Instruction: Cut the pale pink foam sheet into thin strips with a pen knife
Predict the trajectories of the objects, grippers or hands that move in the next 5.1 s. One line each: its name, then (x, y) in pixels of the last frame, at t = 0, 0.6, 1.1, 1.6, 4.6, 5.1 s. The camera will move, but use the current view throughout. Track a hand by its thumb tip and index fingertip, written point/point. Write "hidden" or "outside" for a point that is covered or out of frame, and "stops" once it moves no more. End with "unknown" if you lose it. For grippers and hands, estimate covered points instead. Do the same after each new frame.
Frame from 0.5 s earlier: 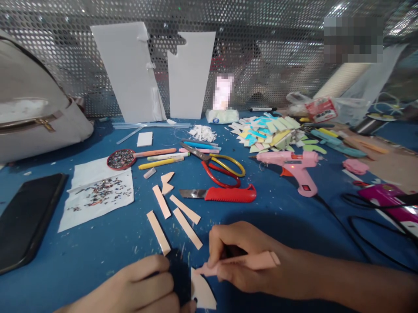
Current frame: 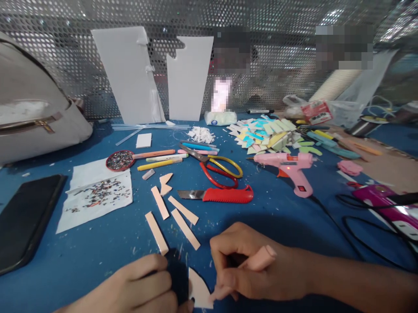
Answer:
peach highlighter pen: (245, 272) (246, 278) (246, 260) (247, 256) (242, 261) (248, 267)
pale pink fan-shaped foam piece with a hole: hidden (199, 293) (200, 299) (204, 309) hidden hidden
right hand: (212, 282)/(230, 284) (212, 286)/(236, 288) (220, 248)/(229, 264) (221, 243)/(228, 261) (212, 261)/(228, 268) (216, 271)/(236, 278)

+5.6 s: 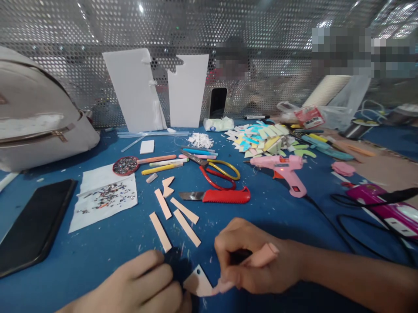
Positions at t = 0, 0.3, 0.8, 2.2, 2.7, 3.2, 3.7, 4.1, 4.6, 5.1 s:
peach highlighter pen: (244, 268) (244, 262) (244, 273) (246, 276) (239, 263) (241, 259) (240, 254) (240, 254) (239, 255) (240, 260)
right hand: (220, 279)/(235, 280) (216, 266)/(233, 271) (219, 289)/(229, 285) (223, 296)/(225, 292) (213, 274)/(224, 274) (213, 259)/(233, 266) (213, 250)/(233, 258) (212, 252)/(230, 258) (210, 258)/(228, 263) (212, 269)/(228, 270)

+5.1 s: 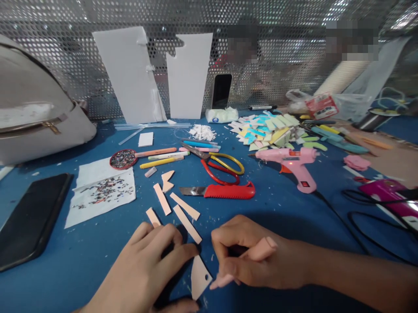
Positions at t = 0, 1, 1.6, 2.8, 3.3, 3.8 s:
peach highlighter pen: (244, 262) (243, 266) (237, 268) (242, 259) (249, 241) (250, 268)
left hand: (204, 302)/(199, 251) (205, 302)/(198, 250) (204, 304)/(198, 251) (202, 301)/(198, 253) (199, 292)/(192, 253) (199, 287)/(192, 250)
right hand: (214, 271)/(231, 271) (215, 291)/(224, 276) (218, 310)/(221, 281) (214, 268)/(228, 267) (226, 247)/(216, 237) (233, 296)/(225, 279)

